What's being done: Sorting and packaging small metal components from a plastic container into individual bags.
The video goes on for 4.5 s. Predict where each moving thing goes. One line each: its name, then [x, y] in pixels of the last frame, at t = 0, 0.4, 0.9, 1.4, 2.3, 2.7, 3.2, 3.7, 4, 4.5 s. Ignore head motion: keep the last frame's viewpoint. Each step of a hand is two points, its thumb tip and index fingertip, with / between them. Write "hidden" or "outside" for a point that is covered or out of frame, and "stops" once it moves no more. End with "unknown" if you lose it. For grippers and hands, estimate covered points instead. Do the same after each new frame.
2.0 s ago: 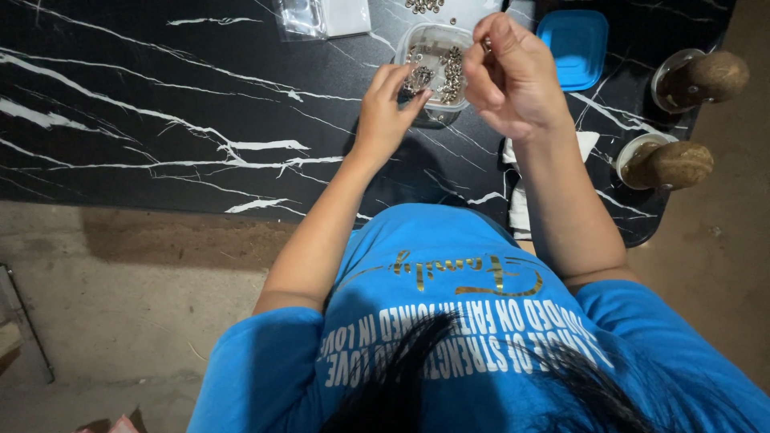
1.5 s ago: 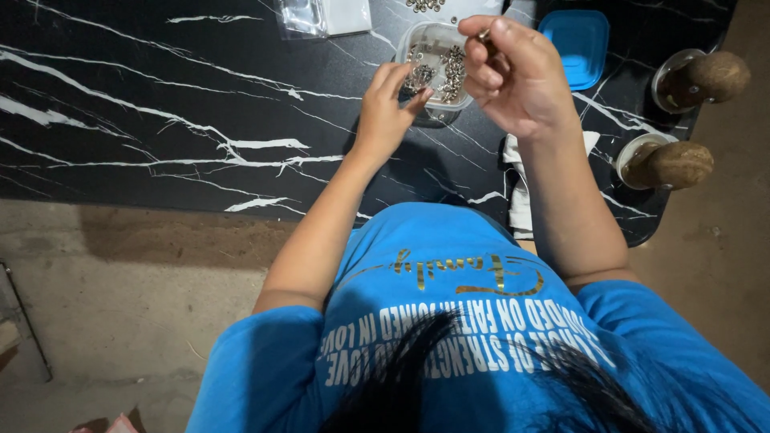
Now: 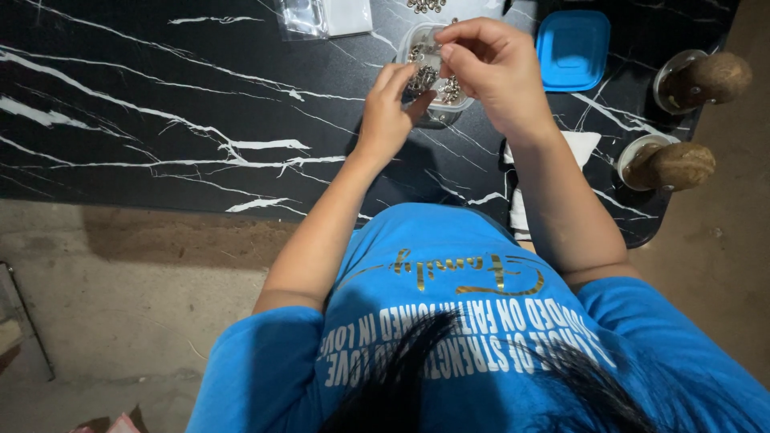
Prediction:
clear plastic bag of metal beads: [423, 76] [425, 75] [429, 81] [412, 69] [414, 71] [415, 75] [413, 70] [422, 67] [424, 56] [419, 13]
handful of small metal beads: hidden hidden hidden hidden hidden hidden hidden [456, 76] [472, 47] [478, 24]
left hand: [431, 95]/[419, 65] [434, 95]/[422, 64] [440, 100]/[425, 77] [420, 88]/[406, 62] [425, 91]/[411, 64] [425, 93]/[412, 63] [419, 88]/[403, 60] [429, 88]/[413, 59] [436, 75]/[419, 41] [433, 32]/outside
right hand: [449, 49]/[441, 37] [507, 20]/[472, 3] [472, 39]/outside [440, 71]/[434, 46] [421, 93]/[416, 55] [414, 78]/[414, 57] [436, 68]/[436, 59] [460, 69]/[457, 58] [476, 49]/[468, 24] [486, 6]/outside

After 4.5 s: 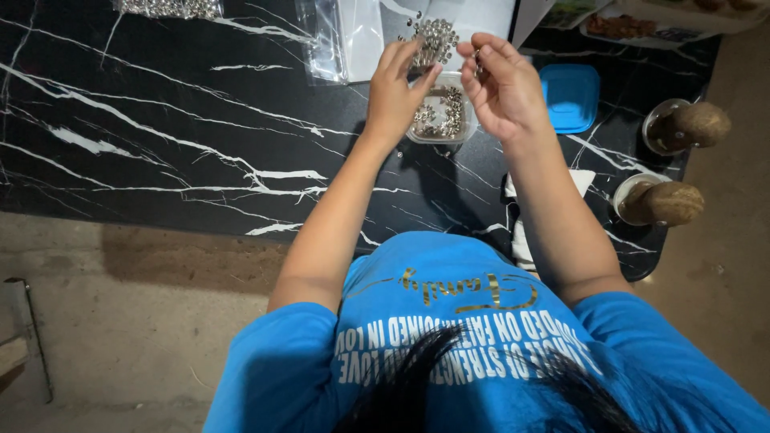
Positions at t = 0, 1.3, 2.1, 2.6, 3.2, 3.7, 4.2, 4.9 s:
clear plastic bag of metal beads: [427, 53] [429, 102] [437, 98] [439, 89] [437, 86] [442, 90] [456, 95] [452, 89]
handful of small metal beads: [479, 63] hidden [511, 71] [511, 65] [512, 55] hidden hidden [534, 64]
left hand: [439, 69]/[423, 40] [445, 115]/[432, 85] [448, 113]/[436, 85] [447, 107]/[435, 79] [444, 104]/[432, 72] [450, 109]/[438, 78] [463, 114]/[454, 82] [458, 110]/[449, 77]
right hand: [486, 48]/[479, 40] [511, 67]/[495, 63] [528, 61]/[523, 39] [525, 37]/[518, 22] [530, 27]/[518, 11] [513, 47]/[503, 49] [479, 71]/[474, 58] [551, 44]/[539, 38]

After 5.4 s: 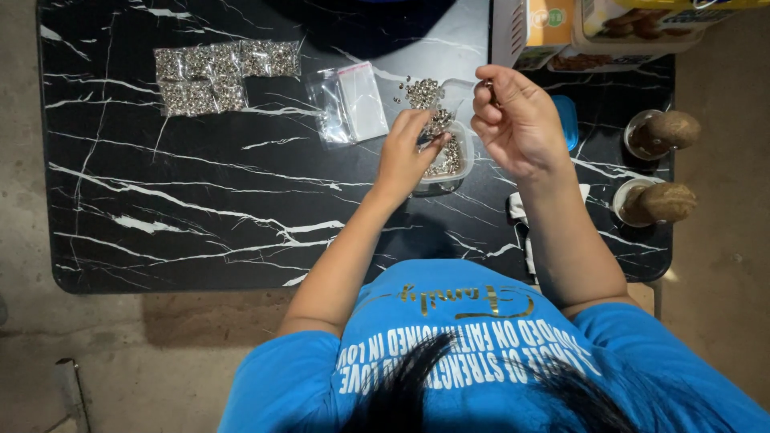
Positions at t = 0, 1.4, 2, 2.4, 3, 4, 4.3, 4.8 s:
clear plastic bag of metal beads: [438, 119] [435, 122] [429, 119] [430, 119] [430, 124] [426, 119] [407, 123] [387, 139]
left hand: [449, 140]/[435, 110] [447, 139]/[435, 110] [440, 139]/[429, 109] [440, 137]/[426, 109] [442, 141]/[429, 113] [437, 137]/[423, 111] [417, 131]/[411, 119] [402, 142]/[400, 130]
right hand: [505, 73]/[484, 75] [466, 89]/[459, 79] [524, 60]/[489, 39] [498, 74]/[490, 57] [463, 85]/[455, 90] [517, 76]/[511, 58] [457, 117]/[453, 115] [442, 144]/[434, 135]

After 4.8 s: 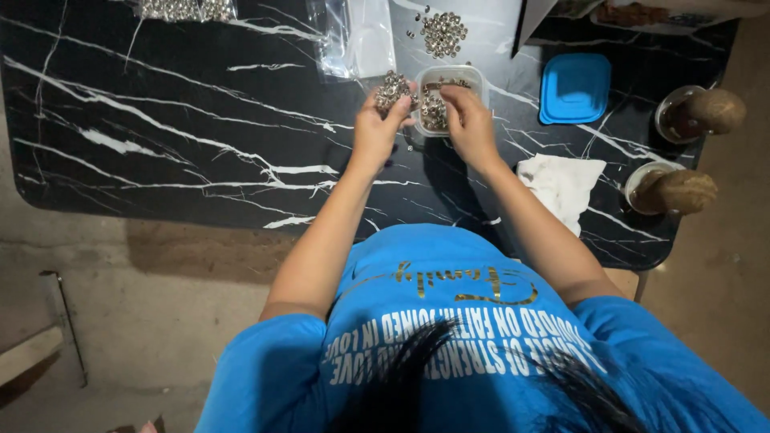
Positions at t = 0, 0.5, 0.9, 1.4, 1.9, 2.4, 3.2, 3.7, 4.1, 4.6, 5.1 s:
clear plastic bag of metal beads: [390, 93] [354, 100] [350, 100] [385, 90] [387, 91] [391, 77] [400, 89] [393, 89] [366, 85] [373, 74] [326, 14]
left hand: [406, 99]/[405, 84] [378, 100]/[376, 88] [360, 109]/[348, 83] [366, 120]/[344, 74] [369, 92]/[367, 83] [367, 71]/[371, 74] [374, 70]/[377, 68] [370, 70]/[371, 69] [351, 62]/[342, 47] [369, 82]/[355, 39] [331, 21]/[319, 8]
right hand: [451, 106]/[443, 94] [421, 125]/[429, 111] [418, 125]/[427, 108] [384, 88]/[383, 66] [400, 77]/[399, 74] [402, 65]/[402, 60] [423, 38]/[421, 50] [426, 46]/[425, 51] [365, 99]/[373, 50] [394, 66]/[389, 56] [401, 68]/[405, 49]

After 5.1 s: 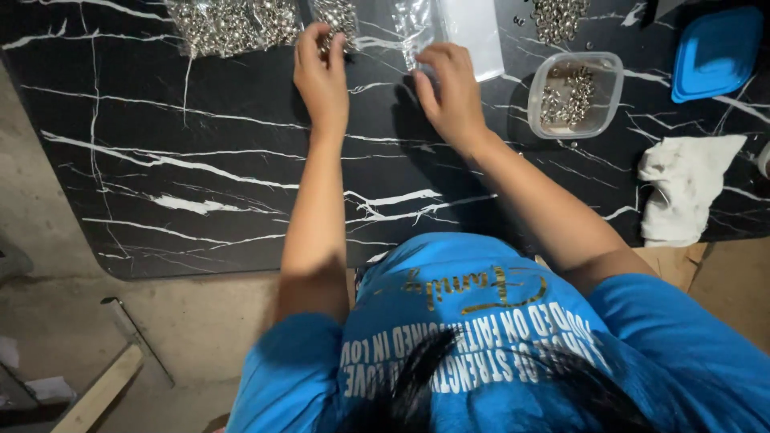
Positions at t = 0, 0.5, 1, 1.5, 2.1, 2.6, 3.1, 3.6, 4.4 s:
clear plastic bag of metal beads: [336, 24] [298, 13] [298, 10] [298, 10] [298, 10] [298, 10] hidden hidden hidden
empty clear plastic bag: [415, 30] [415, 30] [411, 22] [419, 26] [420, 39] [417, 64] [448, 158] [453, 161] [459, 179]
left hand: [341, 37]/[328, 26] [332, 21]/[315, 4] [409, 44]/[395, 36] [411, 43]/[406, 25] [398, 30]/[395, 30] [391, 91]/[387, 86] [430, 156]/[412, 127] [436, 161]/[416, 145] [441, 177]/[434, 161]
right hand: [419, 75]/[422, 55] [433, 84]/[438, 55] [430, 83]/[436, 54] [434, 79]/[440, 46] [442, 82]/[449, 48] [445, 98]/[442, 72] [468, 136]/[469, 135] [471, 144]/[472, 134] [459, 175]/[462, 163]

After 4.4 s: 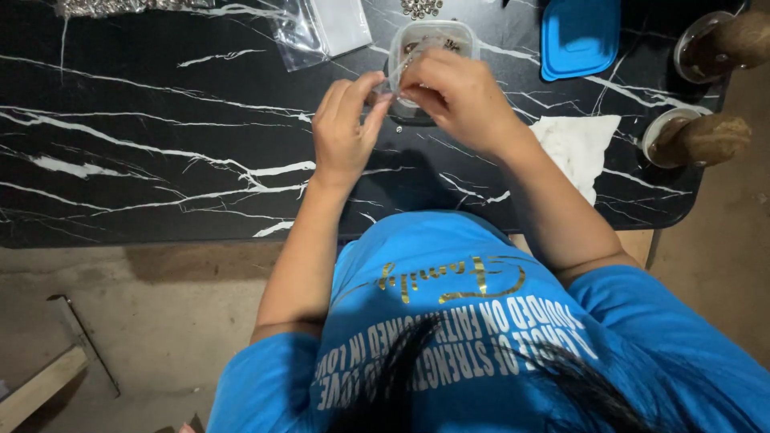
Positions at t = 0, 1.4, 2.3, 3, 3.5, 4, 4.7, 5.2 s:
empty clear plastic bag: [397, 77] [386, 93] [363, 87] stops
left hand: [389, 99]/[379, 76] [382, 115]/[374, 79] [366, 107]/[346, 78] stops
right hand: [405, 93]/[407, 77] [401, 139]/[385, 111] [419, 52]/[420, 43] [413, 47]/[413, 38] [415, 46]/[415, 43] [415, 46]/[416, 41] [415, 56]/[419, 50] [408, 57]/[409, 52]

